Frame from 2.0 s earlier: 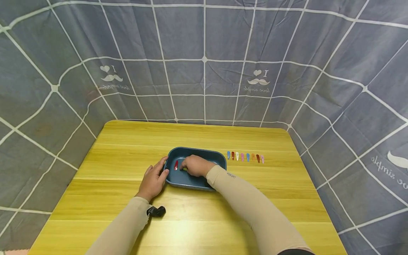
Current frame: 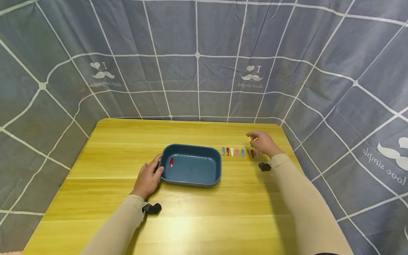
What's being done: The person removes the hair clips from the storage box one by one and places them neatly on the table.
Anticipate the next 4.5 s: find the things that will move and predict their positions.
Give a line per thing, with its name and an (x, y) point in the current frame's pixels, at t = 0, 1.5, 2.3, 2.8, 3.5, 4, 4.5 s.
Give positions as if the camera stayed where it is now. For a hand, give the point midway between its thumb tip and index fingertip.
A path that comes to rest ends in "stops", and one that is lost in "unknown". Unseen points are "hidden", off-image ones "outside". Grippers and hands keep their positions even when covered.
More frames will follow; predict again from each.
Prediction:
yellow hair clip: (251, 140) (262, 152) stops
right hand: (247, 139) (260, 151) (259, 152) (258, 153) (259, 153) (259, 153) (252, 142)

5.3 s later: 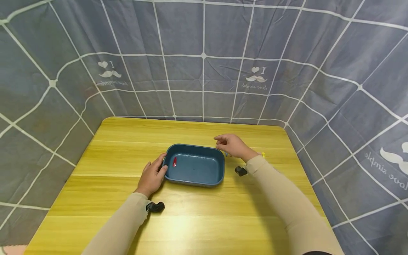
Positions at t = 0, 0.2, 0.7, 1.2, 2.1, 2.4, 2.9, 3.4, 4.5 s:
right hand: (213, 143) (207, 145) (196, 148) (190, 149) (182, 155) (180, 157) (178, 160) (175, 162) (173, 163)

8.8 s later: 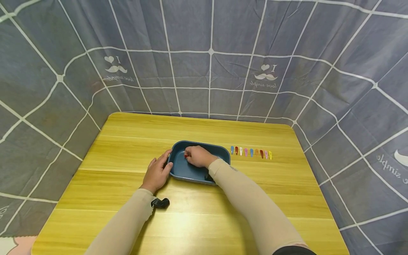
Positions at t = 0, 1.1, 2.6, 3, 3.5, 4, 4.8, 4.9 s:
red hair clip: (186, 155) (188, 156) (194, 155) (201, 151) (231, 137) (257, 137) (275, 147) (276, 149)
right hand: (184, 158) (184, 158) (191, 155) (198, 149) (226, 137) (253, 136) (272, 147) (273, 149)

